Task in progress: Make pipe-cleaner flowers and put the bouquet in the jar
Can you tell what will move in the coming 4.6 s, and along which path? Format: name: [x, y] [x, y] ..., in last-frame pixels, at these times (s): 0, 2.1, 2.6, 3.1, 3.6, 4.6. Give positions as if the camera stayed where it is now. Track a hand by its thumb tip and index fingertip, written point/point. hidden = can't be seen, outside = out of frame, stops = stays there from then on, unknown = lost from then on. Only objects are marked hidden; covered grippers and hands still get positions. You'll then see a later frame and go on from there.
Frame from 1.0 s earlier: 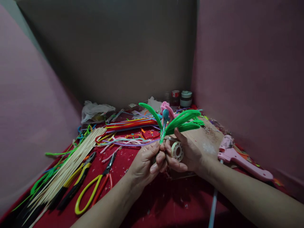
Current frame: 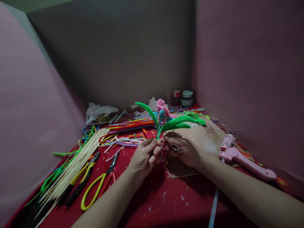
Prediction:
pipe-cleaner flower bouquet: [161, 120] [174, 124] [170, 122] [167, 121] [168, 124] [166, 130]
left hand: [159, 140]/[161, 145] [166, 146]/[168, 153] [168, 144]/[167, 155] [160, 145]/[163, 153] [160, 143]/[165, 148] [162, 143]/[165, 149]

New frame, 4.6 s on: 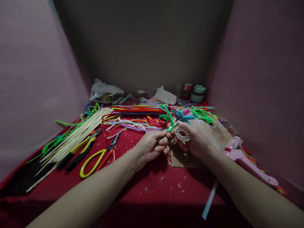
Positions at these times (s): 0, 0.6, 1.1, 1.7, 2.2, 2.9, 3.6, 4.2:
pipe-cleaner flower bouquet: [175, 118] [170, 125] [171, 124] [170, 124] [170, 124] [168, 127] [163, 123] [163, 123]
white perforated ribbon spool: [182, 134] [180, 137] [180, 138] [180, 138] [180, 138] [177, 139] [173, 140] [174, 139]
scissors with yellow and red handles: [105, 153] [101, 158] [99, 165] [151, 163] [157, 156] [126, 149] [99, 157] [99, 157]
left hand: [167, 131]/[170, 137] [108, 162]/[103, 161] [108, 177]/[108, 164] [161, 170]/[158, 174] [168, 165]/[164, 170] [128, 149]/[126, 150] [174, 140]/[177, 138] [173, 141]/[172, 144]
right hand: [178, 121]/[174, 134] [175, 126]/[173, 134] [174, 127]/[173, 135] [174, 130]/[172, 137] [175, 131]/[173, 139] [176, 135]/[172, 132] [178, 140]/[175, 120] [176, 144]/[180, 118]

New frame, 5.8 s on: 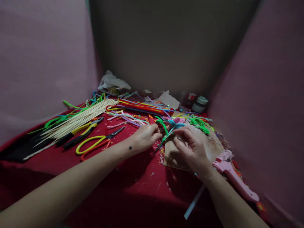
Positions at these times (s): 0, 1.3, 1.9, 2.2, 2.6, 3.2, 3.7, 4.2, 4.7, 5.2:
pipe-cleaner flower bouquet: [171, 127] [182, 111] [172, 114] [175, 113] [175, 112] [180, 111] [178, 111] [181, 111] [185, 111] [186, 118]
left hand: [163, 136]/[160, 139] [173, 122]/[171, 123] [175, 123]/[167, 131] [175, 124]/[170, 127] [170, 117]/[164, 122] [174, 121]/[173, 120] [176, 124]/[175, 123] [179, 127]/[180, 123] [180, 126]/[179, 124] [179, 134]/[175, 139]
right hand: [176, 140]/[173, 135] [174, 130]/[170, 134] [168, 131]/[167, 135] [171, 129]/[168, 134] [171, 131]/[170, 133] [177, 129]/[179, 131] [177, 131]/[175, 133] [178, 135]/[178, 132] [182, 130]/[184, 135] [184, 129]/[187, 135]

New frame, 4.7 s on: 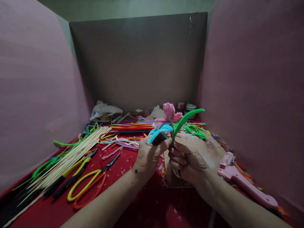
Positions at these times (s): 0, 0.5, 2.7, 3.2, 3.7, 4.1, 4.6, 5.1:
pipe-cleaner flower bouquet: [171, 126] [173, 133] [176, 124] [176, 124] [178, 132] [182, 133] [183, 130] [177, 131]
left hand: [171, 141]/[170, 139] [171, 151]/[169, 157] [178, 128]/[175, 133] [182, 138]/[180, 138] unknown
right hand: [174, 145]/[178, 149] [175, 144]/[180, 149] [176, 134]/[183, 141] [182, 135]/[183, 146] [185, 138]/[184, 149] [185, 139]/[184, 147] [186, 139]/[184, 149] [183, 142]/[180, 150]

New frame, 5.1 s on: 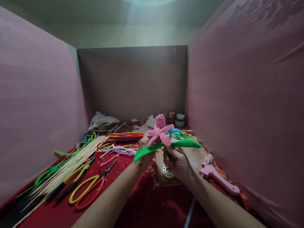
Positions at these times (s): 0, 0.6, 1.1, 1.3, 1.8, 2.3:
pipe-cleaner flower bouquet: [164, 137] [163, 137] [163, 138] [161, 133] [162, 133] [157, 131]
left hand: [161, 137]/[162, 138] [168, 147]/[163, 148] [164, 145]/[158, 151] unknown
right hand: [168, 146]/[166, 152] [168, 146]/[168, 153] [165, 141]/[168, 150] [164, 139]/[164, 148] [165, 142]/[166, 144] [173, 146]/[172, 143]

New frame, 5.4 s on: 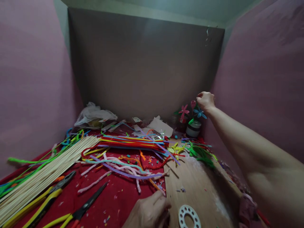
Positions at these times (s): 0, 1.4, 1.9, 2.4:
right hand: [196, 100]/[196, 98] [201, 168]/[195, 169] [191, 174]/[187, 180] [178, 188]/[172, 194]

